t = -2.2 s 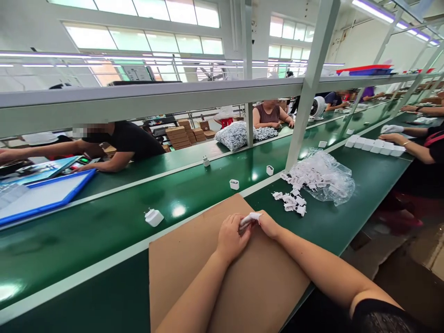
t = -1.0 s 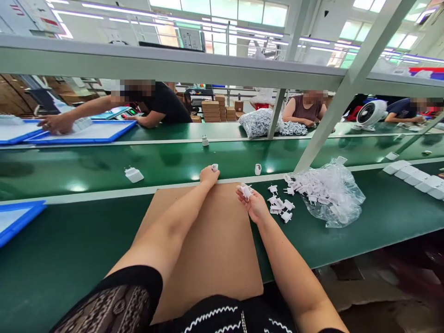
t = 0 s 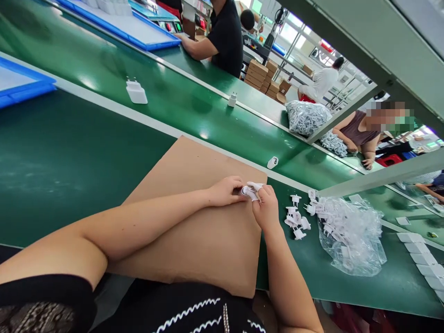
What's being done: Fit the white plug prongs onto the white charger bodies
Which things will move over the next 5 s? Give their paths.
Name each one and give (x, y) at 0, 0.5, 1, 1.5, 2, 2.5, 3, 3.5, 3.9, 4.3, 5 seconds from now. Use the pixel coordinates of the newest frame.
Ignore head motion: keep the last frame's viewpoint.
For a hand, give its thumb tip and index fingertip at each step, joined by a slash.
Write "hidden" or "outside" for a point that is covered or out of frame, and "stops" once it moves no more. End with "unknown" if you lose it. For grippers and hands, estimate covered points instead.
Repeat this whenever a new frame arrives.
white charger body: (245, 191) (243, 192) (251, 205) (241, 144) (142, 95) stops
white charger body: (273, 163) (273, 163) (273, 163) (273, 163) (239, 147) (247, 188) (252, 190) (250, 192) stops
white plug prong piece: (253, 192) (249, 192) (258, 207) (243, 139) (138, 85) stops
white plug prong piece: hidden hidden hidden hidden (289, 191) (270, 193) (264, 190) (262, 187) (259, 190) (254, 196) (254, 196)
left hand: (248, 198)/(247, 196) (248, 198)/(246, 196) (248, 199)/(245, 195) (229, 145)/(227, 140) (242, 153)/(239, 146) (243, 197)/(247, 179) (249, 203)/(253, 179) (249, 208)/(252, 184) (250, 207)/(252, 188) (251, 203)/(248, 195) (251, 203)/(246, 196)
right hand: (255, 195)/(246, 185) (257, 196)/(250, 197) (253, 195)/(248, 194) (294, 198)/(297, 192) (284, 189)/(289, 182) (266, 191)/(266, 182) (263, 189)/(263, 182) (260, 185)/(262, 182) (259, 189)/(259, 184) (259, 201)/(250, 190) (259, 203)/(253, 203)

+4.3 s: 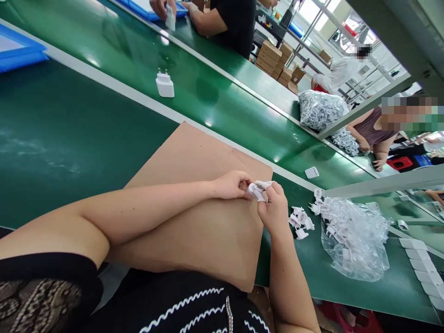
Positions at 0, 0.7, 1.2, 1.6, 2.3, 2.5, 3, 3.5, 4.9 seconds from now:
white charger body: (253, 189) (257, 194) (276, 214) (281, 158) (260, 135) stops
white charger body: (312, 172) (312, 172) (312, 172) (312, 172) (312, 172) (297, 160) (284, 206) (262, 192) (267, 216)
white plug prong piece: (259, 192) (259, 193) (260, 192) (249, 137) (221, 113) stops
white plug prong piece: hidden hidden hidden hidden (321, 211) (333, 210) (289, 212) (273, 199) (272, 209)
left hand: (255, 200)/(253, 190) (255, 199)/(250, 191) (255, 202)/(250, 192) (246, 149)/(241, 143) (277, 159)/(272, 143) (278, 157)/(274, 151) (251, 191)/(259, 179) (256, 194)/(251, 191) (258, 196)/(256, 191)
right hand: (264, 197)/(255, 185) (264, 199)/(257, 200) (261, 198)/(254, 191) (295, 209)/(297, 201) (295, 201)/(294, 195) (294, 193)/(297, 186) (268, 199)/(264, 191) (262, 191)/(254, 180) (269, 190)/(259, 184)

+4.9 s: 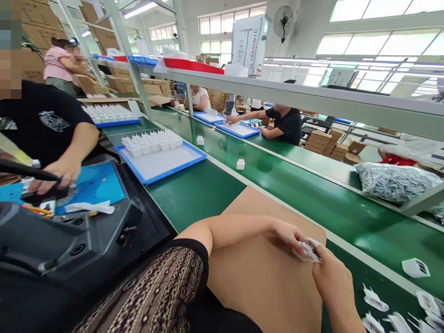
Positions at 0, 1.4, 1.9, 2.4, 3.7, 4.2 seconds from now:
white charger body: (305, 248) hidden (256, 166) stops
white charger body: (415, 268) (415, 268) (415, 268) (376, 249) (302, 239) (301, 237)
white plug prong piece: (313, 252) hidden (227, 153) stops
white plug prong piece: hidden (439, 332) (343, 283) (346, 285) (311, 235) (305, 234)
right hand: (322, 259)/(309, 249) (336, 274)/(337, 258) (290, 254)/(290, 242) (290, 258)/(291, 247) (315, 252)/(313, 241) (313, 254)/(306, 241)

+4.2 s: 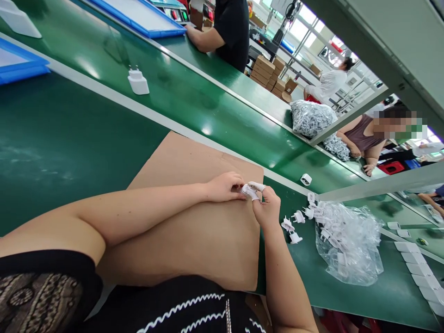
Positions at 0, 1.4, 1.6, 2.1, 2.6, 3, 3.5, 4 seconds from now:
white charger body: (246, 190) (257, 154) (238, 141) (234, 135) stops
white charger body: (306, 179) (306, 179) (306, 179) (306, 179) (272, 163) (247, 191) stops
white plug prong piece: (252, 192) (257, 148) (238, 135) (236, 128) stops
white plug prong piece: hidden (290, 224) (285, 204) (266, 199) (273, 195) (269, 193) (270, 193) (253, 193)
left hand: (249, 198)/(244, 193) (232, 149)/(227, 145) (221, 138)/(214, 132) (269, 171)/(272, 154) (273, 168)/(267, 169) (252, 196)/(244, 192) (249, 199)/(246, 192) (249, 200)/(245, 194)
right hand: (256, 194)/(250, 184) (287, 226)/(286, 218) (283, 208)/(282, 199) (261, 201)/(264, 191) (270, 192)/(272, 191) (267, 191)/(268, 187) (268, 188)/(271, 187) (253, 193)/(253, 186)

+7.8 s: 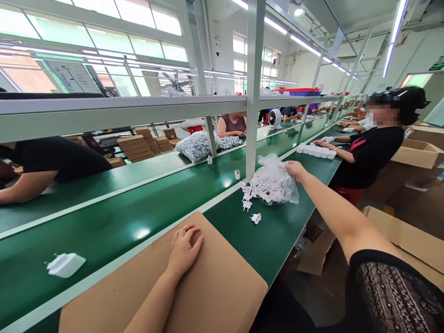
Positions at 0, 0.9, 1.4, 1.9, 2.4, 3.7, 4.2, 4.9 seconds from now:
clear plastic bag of prongs: (274, 181) (272, 166) (270, 157) (274, 159) (278, 184) hidden hidden (229, 183)
left hand: (200, 235)/(200, 231) (201, 234)/(202, 231) (200, 235)/(202, 231) (201, 235)/(202, 231) (201, 235)/(202, 231) (201, 235)/(202, 232) (201, 235)/(202, 232) (189, 219)/(194, 208)

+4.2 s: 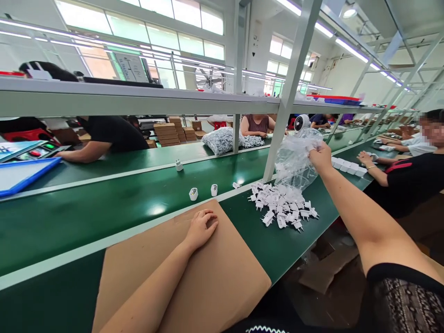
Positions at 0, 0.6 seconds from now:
left hand: (214, 222)/(216, 220) (211, 204)/(215, 196)

